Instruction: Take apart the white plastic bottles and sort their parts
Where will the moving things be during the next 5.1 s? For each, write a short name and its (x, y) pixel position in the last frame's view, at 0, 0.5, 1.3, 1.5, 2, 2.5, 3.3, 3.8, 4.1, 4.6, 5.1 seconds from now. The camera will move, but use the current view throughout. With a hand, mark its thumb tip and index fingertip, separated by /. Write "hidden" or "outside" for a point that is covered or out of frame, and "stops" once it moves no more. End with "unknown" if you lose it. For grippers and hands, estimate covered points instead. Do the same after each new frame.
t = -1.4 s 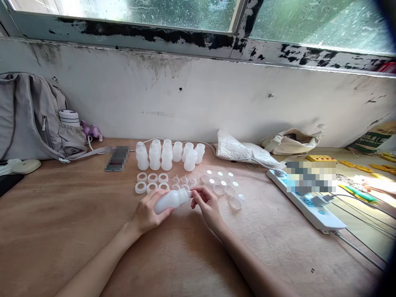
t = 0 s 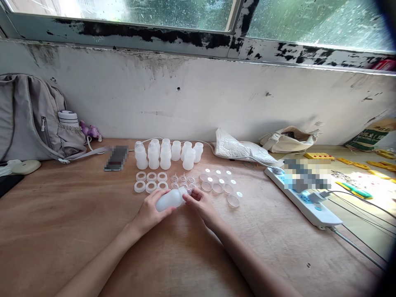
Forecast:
white plastic baby bottle with collar and nipple: (171, 200) (175, 204) (184, 221) (183, 216) (178, 205) (170, 206) (168, 202) (167, 200) (167, 200) (167, 201) (172, 211)
clear plastic bottle cap: (234, 200) (234, 200) (234, 200) (234, 200) (232, 198) (231, 197) (192, 191) (190, 193) (186, 193) (187, 195) (193, 208)
left hand: (174, 208)/(171, 191) (177, 212)/(175, 194) (189, 229)/(189, 226) (188, 231)/(189, 219) (178, 213)/(177, 196) (168, 213)/(170, 195) (166, 208)/(167, 191) (165, 207)/(165, 190) (165, 206)/(166, 189) (166, 209)/(168, 191) (171, 220)/(175, 199)
right hand: (183, 195)/(183, 196) (184, 195)/(184, 198) (188, 198)/(188, 200) (187, 199)/(189, 200) (223, 191)/(222, 193) (223, 194)/(232, 198) (196, 186)/(195, 189) (192, 198)/(190, 187) (191, 197)/(192, 194) (189, 200)/(187, 189) (193, 190)/(186, 198)

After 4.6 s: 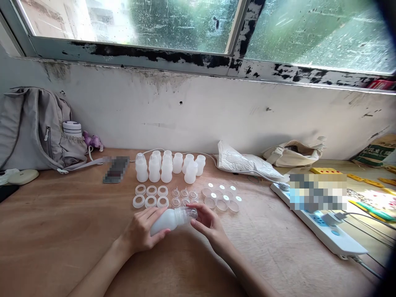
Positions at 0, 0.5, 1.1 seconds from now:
white plastic baby bottle with collar and nipple: (168, 220) (173, 233) (173, 242)
clear plastic bottle cap: (189, 214) (196, 230) (195, 240)
left hand: (166, 229)/(169, 208) (171, 243)/(176, 218) (174, 256)/(179, 227)
right hand: (192, 220)/(190, 207) (197, 208)/(188, 217) (190, 219)/(188, 231)

